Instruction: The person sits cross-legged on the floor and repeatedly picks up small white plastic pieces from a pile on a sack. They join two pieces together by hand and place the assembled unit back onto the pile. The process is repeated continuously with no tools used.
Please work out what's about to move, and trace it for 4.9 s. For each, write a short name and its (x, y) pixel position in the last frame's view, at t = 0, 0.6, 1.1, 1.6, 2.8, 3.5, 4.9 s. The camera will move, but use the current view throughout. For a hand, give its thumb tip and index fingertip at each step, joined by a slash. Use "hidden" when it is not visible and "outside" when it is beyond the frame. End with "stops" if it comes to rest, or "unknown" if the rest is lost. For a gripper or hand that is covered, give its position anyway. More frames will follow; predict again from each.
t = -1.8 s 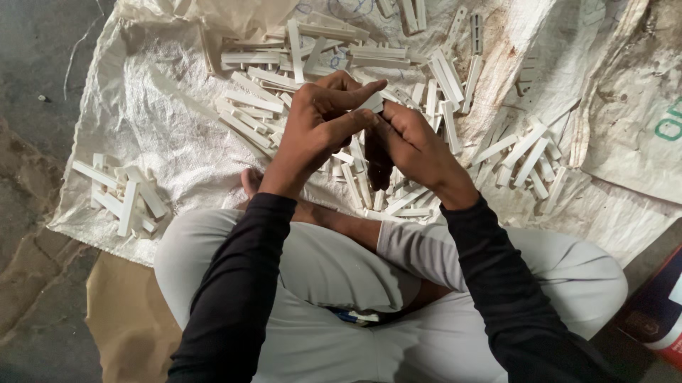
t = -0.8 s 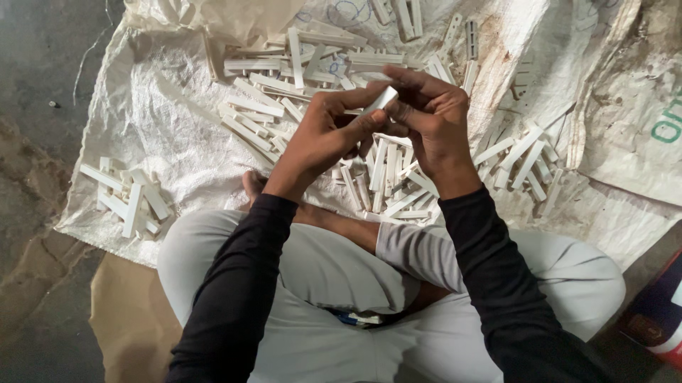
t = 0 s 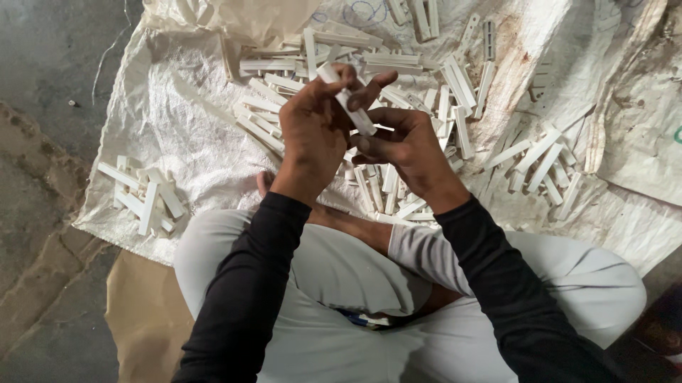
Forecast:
white plastic piece: (346, 100) (335, 109) (338, 103) (168, 90) hidden (155, 177) (155, 177)
left hand: (333, 80)/(349, 82) (339, 87)/(335, 114) (351, 97)/(350, 106) (212, 82)/(213, 119) (155, 127)/(141, 107) (311, 83)/(312, 77) (362, 110)/(384, 128)
right hand: (361, 140)/(355, 122) (349, 155)/(347, 138) (346, 153)/(347, 139) (413, 80)/(420, 70) (401, 94)/(397, 82) (408, 98)/(406, 96) (467, 121)/(459, 110)

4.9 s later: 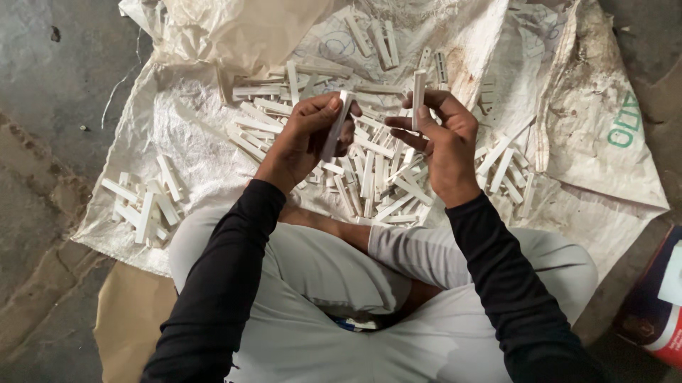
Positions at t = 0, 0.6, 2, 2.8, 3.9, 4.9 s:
flat white plastic strip: (337, 126) (333, 130) (342, 136) (350, 140) (344, 141) (354, 133)
grooved white plastic strip: (418, 101) (410, 102) (393, 103) (385, 114) (355, 133) (358, 130)
left hand: (336, 96)/(355, 113) (341, 106)/(350, 101) (336, 101)/(362, 110) (350, 115)/(360, 125) (338, 112)/(353, 123) (361, 127)/(365, 123)
right hand: (420, 106)/(413, 99) (408, 106)/(416, 92) (402, 104)/(412, 74) (392, 112)/(401, 88) (354, 143)/(359, 115) (371, 125)/(367, 114)

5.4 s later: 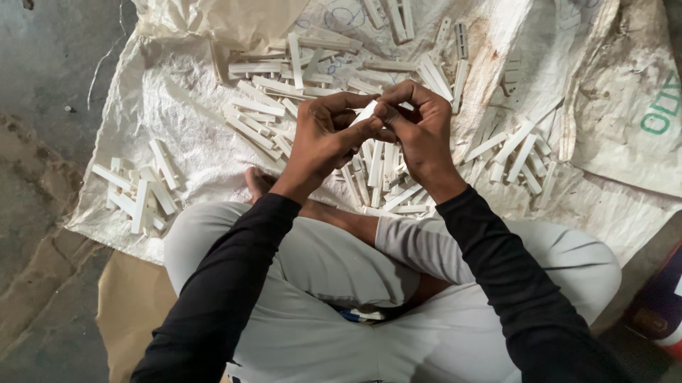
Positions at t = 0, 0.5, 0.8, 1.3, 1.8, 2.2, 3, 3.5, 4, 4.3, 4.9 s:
flat white plastic strip: (362, 116) (327, 98) (335, 97) (346, 105) (350, 99) (343, 99) (352, 94) (317, 100) (117, 189) hidden hidden
grooved white plastic strip: (365, 115) (328, 98) (337, 97) (348, 105) (351, 99) (344, 99) (353, 94) (318, 100) (117, 189) hidden hidden
left hand: (377, 119)/(379, 104) (333, 77)/(348, 59) (326, 76)/(340, 78) (342, 81)/(355, 90) (338, 81)/(350, 71) (328, 79)/(342, 75) (356, 98)/(362, 75) (330, 109)/(326, 99) (119, 185)/(111, 176) (143, 191)/(121, 179) (140, 170)/(102, 145)
right hand: (375, 105)/(383, 106) (356, 125)/(357, 98) (346, 139)/(343, 131) (352, 137)/(354, 127) (354, 127)/(363, 118) (357, 127)/(363, 119) (354, 126)/(352, 122) (353, 130)/(354, 115) (438, 93)/(449, 81) (432, 97)/(445, 93) (431, 105)/(438, 100)

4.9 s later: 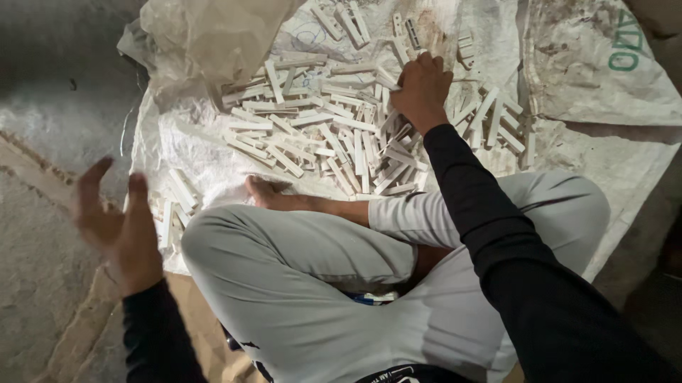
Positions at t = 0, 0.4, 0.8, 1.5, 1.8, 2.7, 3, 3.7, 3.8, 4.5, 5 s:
flat white plastic strip: hidden hidden (359, 63) (287, 92) (298, 87) (296, 86) (297, 94) (299, 100) (300, 100) (305, 101) (313, 105)
grooved white plastic strip: hidden hidden hidden (403, 42) (408, 50) (407, 26) (349, 54) (340, 60) (340, 58) (339, 61) (315, 82)
left hand: (143, 179)/(113, 163) (253, 96)/(243, 76) (305, 86)/(297, 76) (281, 72)/(284, 62) (291, 72)/(295, 58) (290, 75)/(297, 62) (283, 67)/(311, 65) (262, 69)/(309, 65) (263, 69)/(311, 66) (291, 77)/(317, 72) (306, 87)/(317, 93)
right hand: (400, 93)/(405, 87) (398, 93)/(402, 85) (362, 86)/(370, 79) (405, 51)/(410, 34) (404, 66)/(411, 43) (397, 32)/(407, 18) (355, 51)/(346, 51) (347, 53)/(348, 49) (348, 50)/(351, 47) (345, 56)/(355, 55) (315, 93)/(321, 86)

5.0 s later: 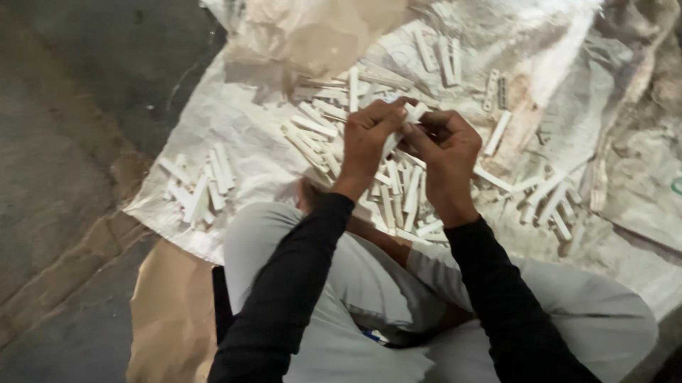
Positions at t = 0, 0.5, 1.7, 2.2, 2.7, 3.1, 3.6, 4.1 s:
grooved white plastic strip: (413, 115) (399, 115) (430, 106) (431, 114) (436, 120) (444, 116) (443, 116) (431, 118)
left hand: (398, 113)/(404, 122) (391, 111)/(393, 103) (395, 117)/(393, 110) (391, 123)/(390, 116) (388, 129)/(392, 128) (389, 117)/(400, 114) (383, 108)/(406, 111) (400, 118)/(408, 119)
right hand: (409, 126)/(418, 120) (396, 131)/(401, 116) (433, 112)/(452, 100) (435, 116)/(454, 105) (452, 123)/(471, 116) (459, 116)/(481, 113) (457, 113)/(476, 110) (439, 115)/(453, 106)

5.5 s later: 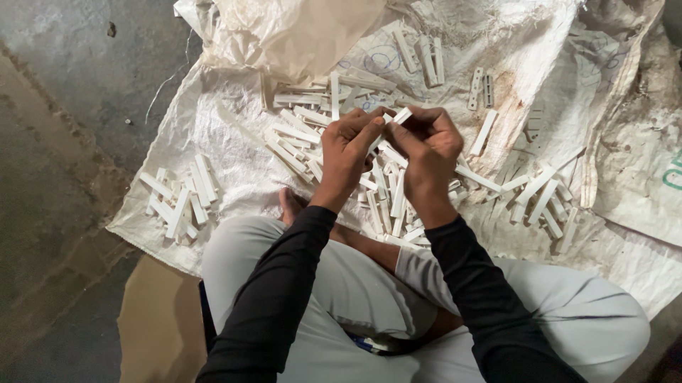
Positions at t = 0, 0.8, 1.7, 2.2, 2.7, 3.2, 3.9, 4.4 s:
flat white plastic strip: (376, 136) (377, 118) (406, 119) (402, 128) (408, 118) (424, 98) (419, 104) (399, 113)
grooved white plastic strip: (395, 120) (380, 115) (408, 118) (403, 127) (409, 118) (425, 98) (420, 105) (400, 114)
left hand: (378, 117)/(387, 121) (380, 118)/(386, 104) (400, 120)/(410, 115) (405, 135)/(402, 118) (403, 138)/(374, 103) (398, 130)/(396, 118) (380, 109)/(379, 91) (369, 112)/(365, 88)
right hand: (394, 123)/(408, 110) (381, 134)/(387, 115) (402, 127)/(398, 108) (405, 136)/(403, 125) (420, 125)/(418, 113) (434, 114)/(435, 98) (441, 118)/(445, 99) (422, 118)/(428, 111)

